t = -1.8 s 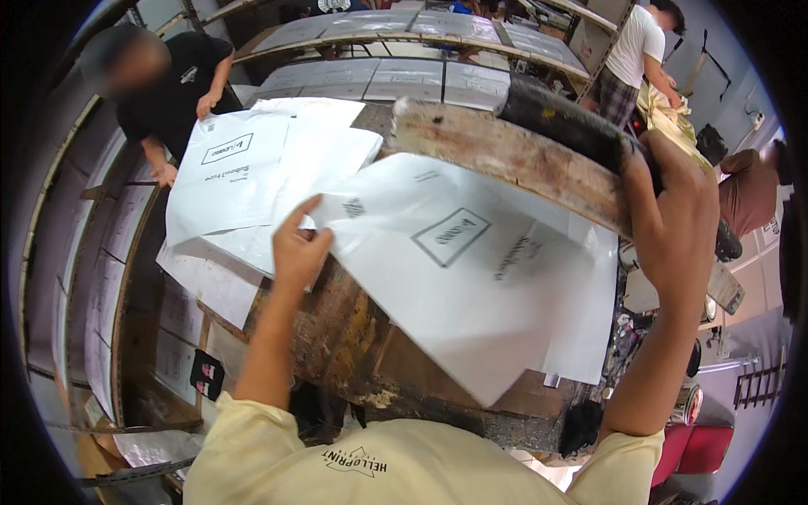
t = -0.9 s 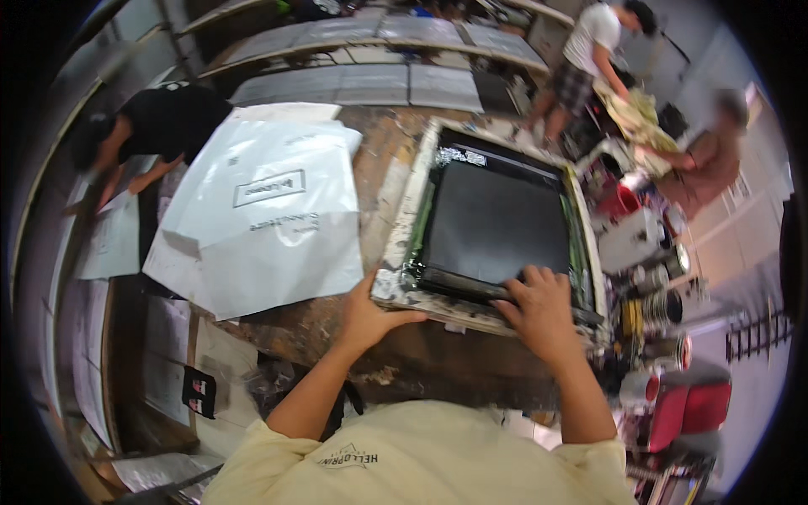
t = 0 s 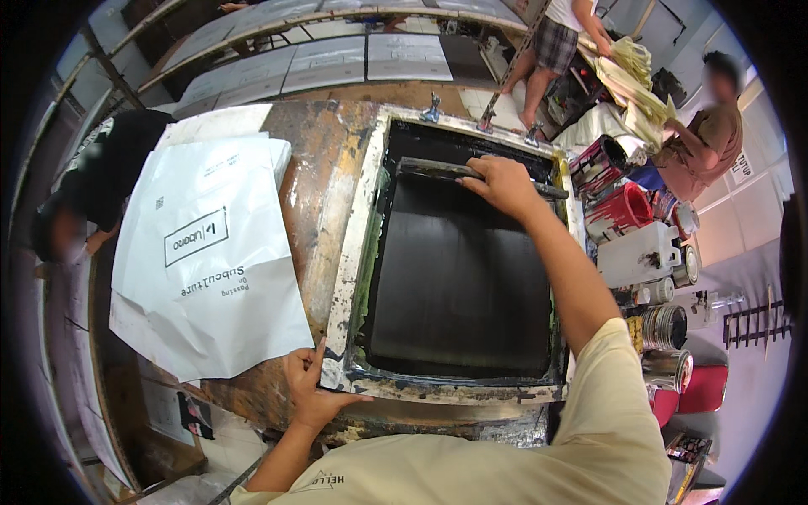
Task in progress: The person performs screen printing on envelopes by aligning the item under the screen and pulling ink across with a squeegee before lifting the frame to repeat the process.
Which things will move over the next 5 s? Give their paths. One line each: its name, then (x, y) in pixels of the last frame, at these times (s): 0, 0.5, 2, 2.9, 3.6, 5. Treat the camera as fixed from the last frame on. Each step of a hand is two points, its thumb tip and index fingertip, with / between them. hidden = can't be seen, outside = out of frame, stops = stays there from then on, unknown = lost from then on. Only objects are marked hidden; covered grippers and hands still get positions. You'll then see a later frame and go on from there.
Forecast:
wooden screen printing frame: (461, 259) (462, 256) (446, 167) (498, 230) (462, 268) (469, 283)
black ink-covered squeegee: (482, 178) (480, 268) (572, 112) (596, 231) (461, 369) (470, 365)
white plastic mailer envelope: hidden hidden (441, 285) (214, 268) (226, 263) (226, 263)
left hand: (370, 400)/(323, 339) (374, 384)/(327, 329) (301, 317)/(284, 279) (202, 225)/(182, 163) (367, 386)/(331, 333) (368, 378)/(329, 329)
right hand: (458, 183)/(473, 174) (459, 274)/(475, 261) (632, 155)/(640, 122) (577, 240)/(617, 187) (447, 386)/(450, 359) (447, 372)/(467, 359)

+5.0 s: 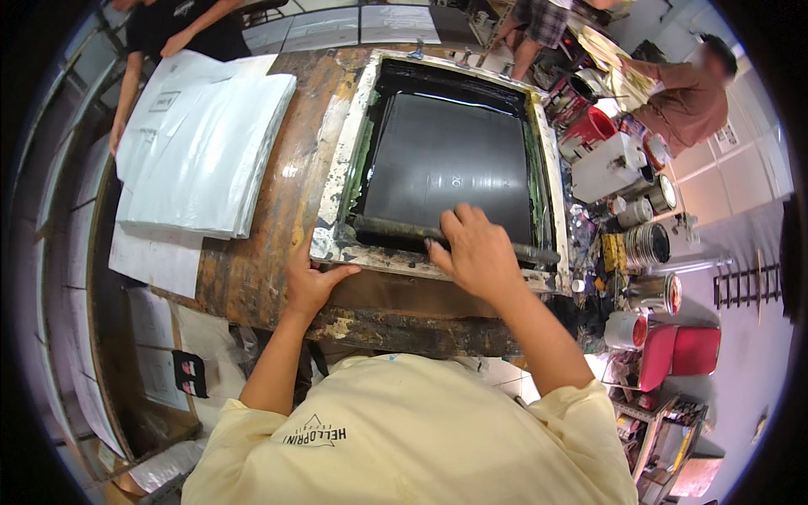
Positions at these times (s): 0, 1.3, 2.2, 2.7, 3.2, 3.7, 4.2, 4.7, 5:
wooden screen printing frame: (448, 164) (444, 46) (446, 73) (446, 167) (442, 176) (446, 169) (468, 162) (511, 112) (518, 85)
black ink-covered squeegee: (454, 240) (510, 18) (526, 71) (442, 261) (456, 114) (460, 132) (461, 242) (538, 86) (545, 52)
white plastic mailer envelope: hidden (445, 179) (211, 181) stops
left hand: (358, 264)/(323, 218) (319, 196)/(322, 174) (248, 148)/(228, 90) (352, 285)/(324, 242) (351, 299)/(316, 253) (354, 290)/(312, 230) (349, 258)/(310, 215) (374, 262)/(337, 211) (388, 266)/(349, 225)
right hand: (433, 248)/(450, 233) (504, 12)/(531, 17) (498, 70)/(528, 29) (427, 281)/(431, 250) (437, 119)/(449, 112) (436, 131)/(453, 125) (433, 244)/(453, 230) (462, 75)/(511, 78) (472, 35)/(516, 45)

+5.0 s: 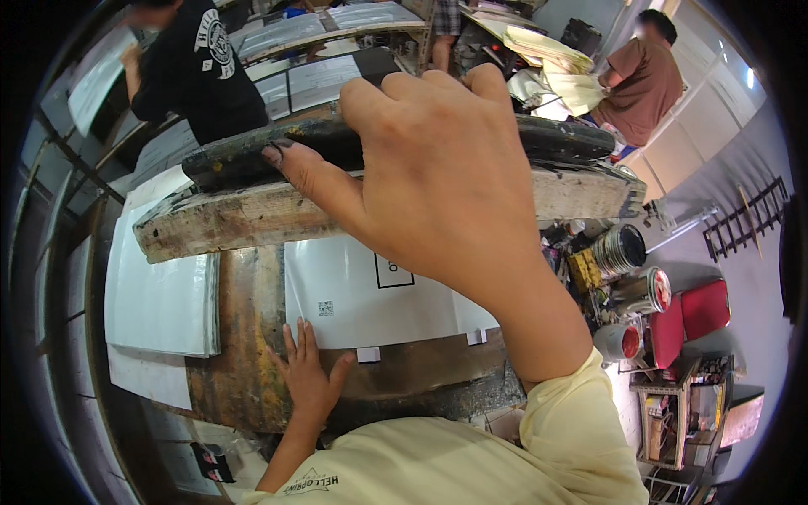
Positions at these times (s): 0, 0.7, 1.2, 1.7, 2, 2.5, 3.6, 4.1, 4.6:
wooden screen printing frame: (379, 196) (312, 173) (305, 188) (372, 250) (382, 245) (384, 238) (376, 242) (331, 191) (285, 170)
black ink-covered squeegee: (404, 133) (364, 112) (370, 147) (410, 304) (411, 336) (390, 203) (398, 294) (367, 129) (332, 103)
white plastic mailer envelope: (389, 280) (314, 284) (200, 254) (193, 253) (193, 253) (193, 253) (193, 253) (193, 253) hidden
left hand: (351, 355)/(306, 324) (184, 311)/(173, 272) (143, 243)/(121, 223) (313, 357)/(282, 309) (326, 365)/(290, 331) (331, 387)/(286, 344) (277, 335)/(241, 301) (367, 374)/(318, 331) (369, 371)/(319, 331)
right hand: (302, 163)/(370, 137) (321, 126)/(385, 105) (347, 164)/(397, 139) (383, 315)/(395, 284) (392, 352)/(397, 331) (374, 219)/(376, 201) (382, 310)/(399, 288) (351, 129)/(389, 109) (324, 104)/(380, 108)

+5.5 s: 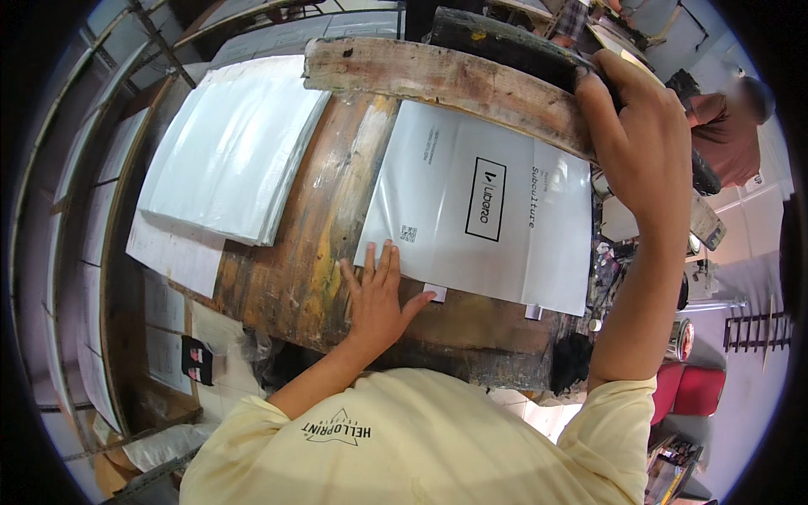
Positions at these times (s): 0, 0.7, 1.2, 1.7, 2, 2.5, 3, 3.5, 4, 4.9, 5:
wooden screen printing frame: (499, 91) (489, 80) (513, 90) (477, 194) (483, 200) (477, 199) (478, 197) (478, 194) (500, 172) (523, 95) (522, 91)
black ink-covered squeegee: (581, 73) (576, 60) (592, 76) (498, 244) (478, 293) (491, 187) (500, 118) (477, 274) (552, 186) (621, 102) (623, 99)
white plastic mailer envelope: (482, 205) (397, 205) (283, 154) (289, 148) (289, 148) (289, 148) (289, 148) hidden hidden hidden hidden
left hand: (428, 289)/(392, 244) (253, 163)/(259, 140) (237, 112)/(220, 68) (384, 292)/(359, 245) (376, 302)/(347, 248) (372, 320)/(343, 261) (380, 320)/(340, 249) (381, 301)/(351, 240) (373, 223)/(322, 162) (410, 307)/(377, 249) (408, 303)/(375, 244)
right hand: (588, 74)/(596, 64) (604, 75)/(610, 61) (592, 85)/(607, 57) (490, 253)/(502, 238) (460, 301)/(468, 279) (474, 197)/(480, 176) (480, 117)/(491, 111) (457, 276)/(471, 262) (529, 192)/(552, 179) (580, 39)/(603, 79) (581, 34)/(604, 77)

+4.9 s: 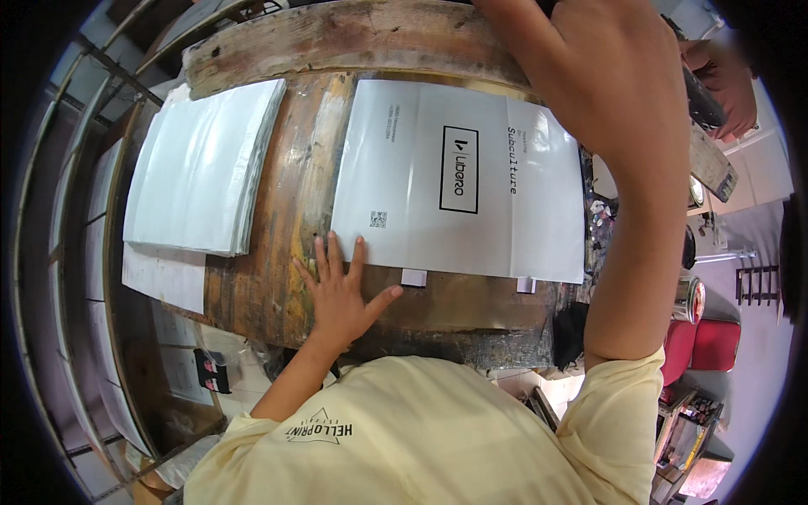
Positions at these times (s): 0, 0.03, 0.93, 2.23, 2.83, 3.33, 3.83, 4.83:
wooden screen printing frame: (429, 38) (428, 34) (449, 155) (448, 148) (408, 49) (439, 43) (414, 58) (501, 172)
black ink-covered squeegee: (568, 19) (572, 15) (450, 253) (487, 191) outside outside (515, 19) (475, 229)
white plastic mailer envelope: (460, 177) (460, 177) (460, 177) (460, 177) (460, 177) (444, 164) (292, 174) (280, 175)
left hand: (393, 289)/(351, 235) (391, 285)/(347, 230) (358, 303)/(323, 247) (316, 228)/(274, 176) (410, 289)/(359, 242) (321, 202)/(308, 171) (174, 166)/(174, 139) (378, 234)/(375, 186)
right hand: outside outside (441, 276)/(436, 239) (470, 203)/(493, 178) outside/(541, 6) outside (527, 28)/(551, 10) (526, 297)/(543, 281)

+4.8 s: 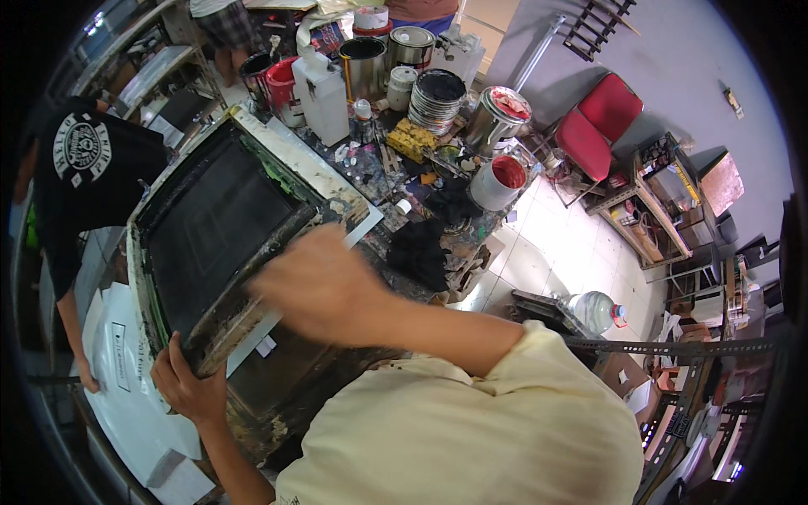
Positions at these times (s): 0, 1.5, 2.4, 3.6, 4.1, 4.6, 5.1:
wooden screen printing frame: (234, 234) (187, 274) (176, 287) (175, 277) stops
black ink-covered squeegee: (259, 284) (240, 315) (222, 325) stops
small black rag: hidden (193, 258) (188, 278) (184, 239) (206, 288) (176, 224) (214, 299)
left hand: (214, 349)/(172, 331) (227, 350)/(215, 334) (226, 345)/(217, 329) (227, 352)/(221, 334) stops
right hand: (285, 304)/(269, 288) (199, 233)/(183, 239) (200, 269)/(186, 276) (188, 231)/(185, 240) (220, 275)/(211, 287) (180, 217)/(179, 224) (220, 289)/(217, 296)

